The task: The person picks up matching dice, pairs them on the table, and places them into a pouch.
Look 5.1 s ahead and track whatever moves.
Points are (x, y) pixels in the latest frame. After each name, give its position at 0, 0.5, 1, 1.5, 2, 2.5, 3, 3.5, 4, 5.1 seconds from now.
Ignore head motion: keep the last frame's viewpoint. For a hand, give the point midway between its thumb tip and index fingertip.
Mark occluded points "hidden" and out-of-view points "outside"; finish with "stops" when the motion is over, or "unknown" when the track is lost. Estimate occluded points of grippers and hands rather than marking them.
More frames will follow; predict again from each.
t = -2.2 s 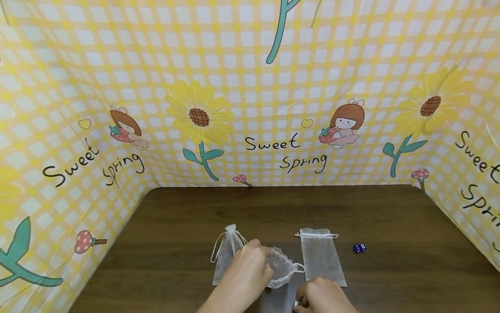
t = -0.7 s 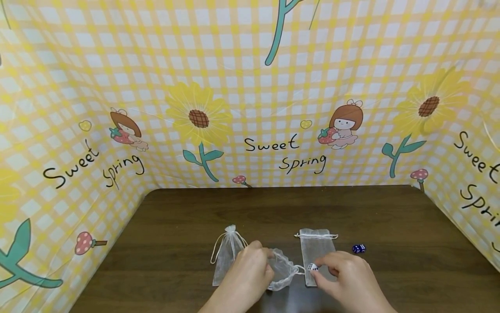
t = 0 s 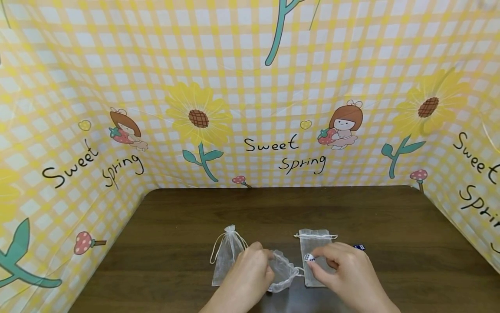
white die: (309, 258) (298, 259) (290, 265) (289, 269) hidden hidden hidden (289, 285) (298, 294) (309, 279)
sheer white drawstring pouch: (281, 273) (283, 274) (282, 276) (281, 277) (282, 275) (284, 276) (285, 276) (290, 270) (291, 277) (305, 265)
left hand: (261, 263) (263, 264) (263, 263) (264, 263) (263, 263) (263, 265) (264, 265) (278, 264) (270, 254) (260, 260)
right hand: (299, 259) (287, 259) (282, 266) (281, 268) (284, 265) (293, 259) (290, 274) (302, 261) (306, 257) (325, 243)

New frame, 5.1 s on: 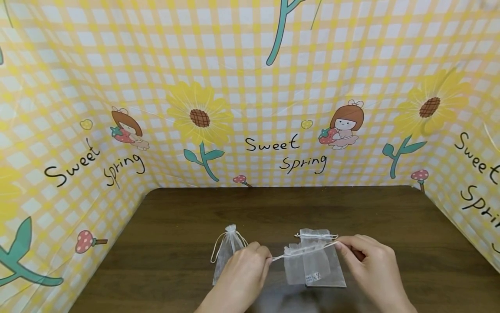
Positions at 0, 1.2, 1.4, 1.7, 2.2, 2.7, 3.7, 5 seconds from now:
white die: (309, 278) (298, 275) (297, 272) (299, 278) (294, 274) (296, 273) (301, 281) (282, 282)
sheer white drawstring pouch: (306, 264) (299, 259) (299, 258) (301, 261) (295, 260) (297, 259) (299, 264) (279, 264)
left hand: (261, 259) (250, 248) (248, 249) (246, 249) (244, 247) (241, 249) (234, 257) (224, 248)
right hand: (326, 243) (337, 238) (338, 237) (338, 235) (344, 234) (349, 234) (345, 234) (312, 239)

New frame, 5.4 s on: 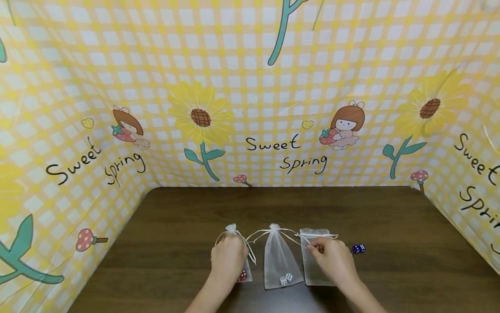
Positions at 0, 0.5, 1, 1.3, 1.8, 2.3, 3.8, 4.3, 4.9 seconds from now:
blue die: (362, 248) (362, 248) (362, 248) (362, 248) (362, 247) (362, 247) (369, 252) (357, 269) (331, 303)
left hand: (232, 247) (237, 255) (238, 257) (250, 254) (294, 271) (306, 283) stops
right hand: (300, 246) (291, 258) (292, 260) (308, 246) (335, 245) (355, 244) (360, 253) (348, 270) (328, 304)

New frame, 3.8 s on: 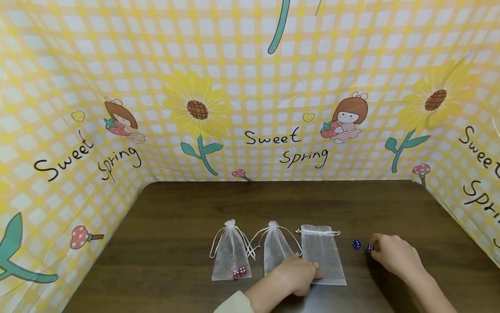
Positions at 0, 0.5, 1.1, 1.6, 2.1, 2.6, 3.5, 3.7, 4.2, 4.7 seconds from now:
blue die: (370, 249) (358, 266) (332, 300) (331, 306) stops
blue die: (356, 244) (356, 244) (356, 244) (356, 244) (356, 244) (356, 244) (357, 249) (357, 252) (348, 277) (343, 296)
right hand: (361, 249) (349, 267) (329, 301) (328, 305) (343, 262) (350, 244) (348, 248) (347, 252) (338, 277) (336, 298)

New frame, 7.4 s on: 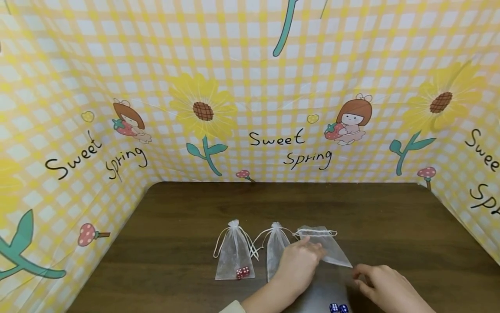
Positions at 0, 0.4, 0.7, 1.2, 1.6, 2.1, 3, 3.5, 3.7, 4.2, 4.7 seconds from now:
sheer white drawstring pouch: (326, 246) (325, 242) (330, 253) (332, 263) (333, 262) (334, 247) (317, 283) (308, 284) (308, 285) (298, 274) (297, 273)
left hand: (311, 251) (308, 248) (312, 257) (321, 287) (316, 286) (292, 259) (291, 268) (280, 271) (279, 273) (273, 268) (271, 266)
right hand: (343, 281) (336, 274) (339, 253) (334, 246) (339, 240) (348, 245) (327, 272) (321, 277) (319, 278) (329, 280) (331, 300)

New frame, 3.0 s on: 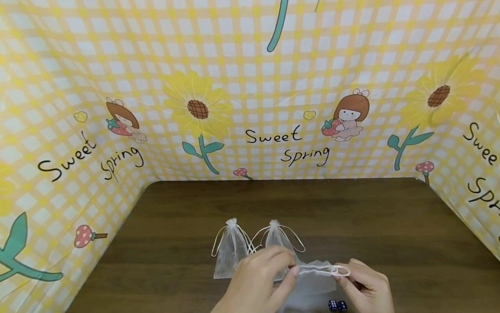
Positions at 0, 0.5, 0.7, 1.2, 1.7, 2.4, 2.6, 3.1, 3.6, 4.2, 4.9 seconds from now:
sheer white drawstring pouch: (314, 283) (305, 284) (304, 284) (295, 273) (294, 272) (294, 273) (295, 273) (299, 276) (301, 279) (295, 285) (296, 276)
blue die: (341, 306) (341, 306) (341, 306) (341, 306) (341, 306) (342, 299) (343, 293) (344, 266) (328, 264) (300, 279) (290, 273)
left hand: (287, 268) (276, 271) (275, 272) (269, 268) (267, 265) (267, 269) (267, 269) (270, 275) (275, 274) (276, 274) (275, 263)
right hand: (323, 271) (318, 276) (316, 277) (327, 278) (329, 297) (332, 299) (333, 292) (333, 265) (319, 263) (289, 275) (314, 264)

